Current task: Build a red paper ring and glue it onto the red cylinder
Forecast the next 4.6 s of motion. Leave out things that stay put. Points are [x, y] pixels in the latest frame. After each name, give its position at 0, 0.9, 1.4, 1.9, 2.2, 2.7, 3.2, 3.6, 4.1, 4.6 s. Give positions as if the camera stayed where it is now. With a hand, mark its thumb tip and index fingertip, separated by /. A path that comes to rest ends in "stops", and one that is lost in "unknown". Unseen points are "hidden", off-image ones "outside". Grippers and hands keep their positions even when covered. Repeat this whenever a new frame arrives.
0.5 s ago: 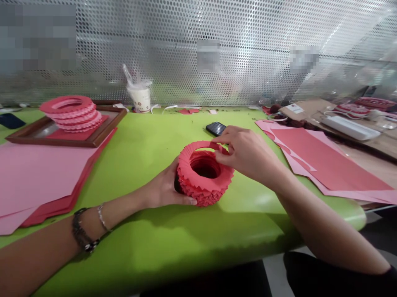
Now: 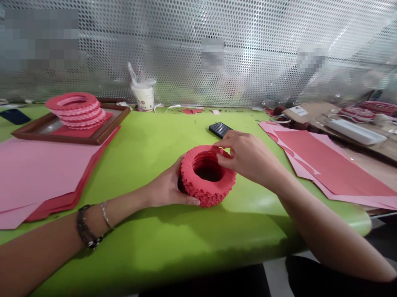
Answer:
red folded-paper cylinder: [208, 176] [207, 177] [206, 177] [201, 182] [201, 182] [195, 165] [181, 153] [182, 157] stops
left hand: [203, 205]/[201, 154] [201, 205]/[202, 155] [201, 205]/[200, 153] [203, 203]/[203, 156] [203, 203]/[204, 157] [185, 183]/[191, 148] [150, 154]/[184, 160] [146, 162]/[186, 166] [146, 168]/[180, 174] [149, 165]/[175, 172]
right hand: [221, 153]/[214, 153] [220, 155]/[215, 155] [213, 158]/[199, 133] [193, 190]/[178, 165] [193, 190]/[178, 162] [258, 113]/[238, 107] [233, 182]/[230, 188] [229, 177]/[223, 179] [226, 179]/[219, 171] [225, 180]/[216, 166]

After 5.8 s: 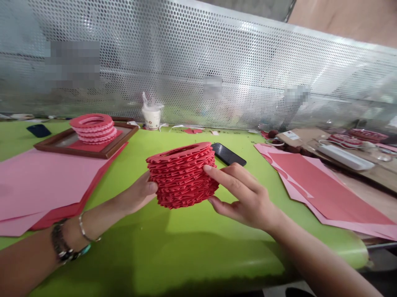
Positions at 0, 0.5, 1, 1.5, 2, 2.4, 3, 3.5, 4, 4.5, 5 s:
red folded-paper cylinder: [183, 175] [182, 175] [183, 174] [183, 175] [183, 175] [199, 199] [197, 204] [195, 204] [203, 208] [203, 215] [200, 204]
left hand: [164, 182]/[186, 163] [160, 184]/[185, 171] [165, 185]/[183, 159] [167, 187]/[180, 160] [172, 189]/[181, 160] [190, 225]/[194, 170] [192, 227]/[197, 172] [188, 232]/[197, 175] [226, 171]/[216, 142] [232, 205]/[227, 185] [222, 171]/[222, 156]
right hand: [209, 195]/[204, 168] [210, 194]/[207, 160] [210, 193]/[205, 157] [208, 193]/[204, 156] [209, 198]/[205, 162] [212, 200]/[207, 152] [196, 224]/[182, 178] [195, 225]/[179, 186] [234, 153]/[210, 150] [221, 155]/[216, 157] [219, 157]/[209, 170]

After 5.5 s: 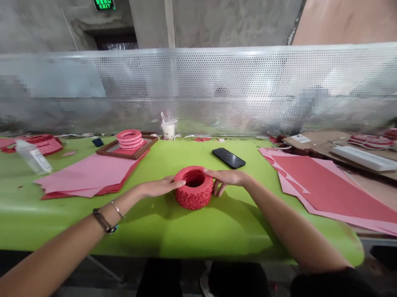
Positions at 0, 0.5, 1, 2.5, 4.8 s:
red folded-paper cylinder: [194, 188] [194, 173] [195, 162] [197, 177] [197, 177]
left hand: [189, 182]/[193, 180] [188, 175]/[185, 160] [191, 172]/[194, 151] [189, 167]/[183, 183] [180, 173]/[183, 173]
right hand: [202, 169]/[197, 183] [204, 167]/[199, 155] [204, 175]/[203, 149] [206, 155]/[207, 151] unknown

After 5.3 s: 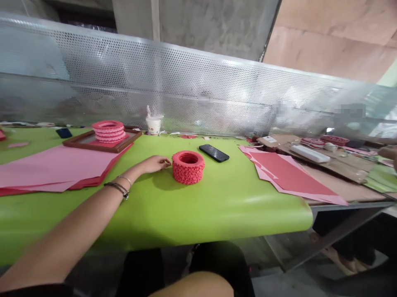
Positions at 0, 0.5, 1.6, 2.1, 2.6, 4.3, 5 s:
red folded-paper cylinder: [188, 167] [188, 167] [167, 146] [165, 137] stops
left hand: [168, 165]/[172, 167] [169, 166]/[171, 167] [162, 168]/[160, 165] [168, 171]/[166, 168] [167, 171]/[166, 166] [42, 160]/[87, 159] [51, 196]/[75, 166]

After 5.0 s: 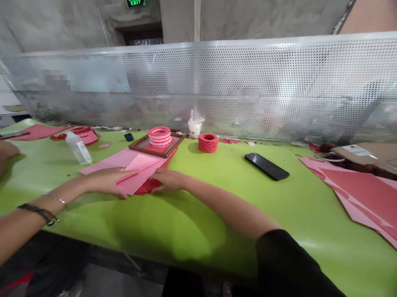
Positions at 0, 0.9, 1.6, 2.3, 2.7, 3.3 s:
red paper sheet: hidden [145, 177] [144, 175] [130, 167] [211, 139] [237, 184]
stack of pink paper sheets: [124, 168] [123, 166] [125, 163] [129, 153] [121, 170] [121, 170]
left hand: [124, 195]/[138, 169] [128, 184]/[135, 172] [127, 179]/[132, 167] [118, 165]/[125, 152] [177, 158]/[181, 157] [223, 169]/[218, 172]
right hand: [150, 195]/[149, 183] [147, 193]/[149, 180] [152, 178]/[150, 180] [158, 152]/[161, 156] [264, 101]/[270, 116] [261, 163]/[264, 166]

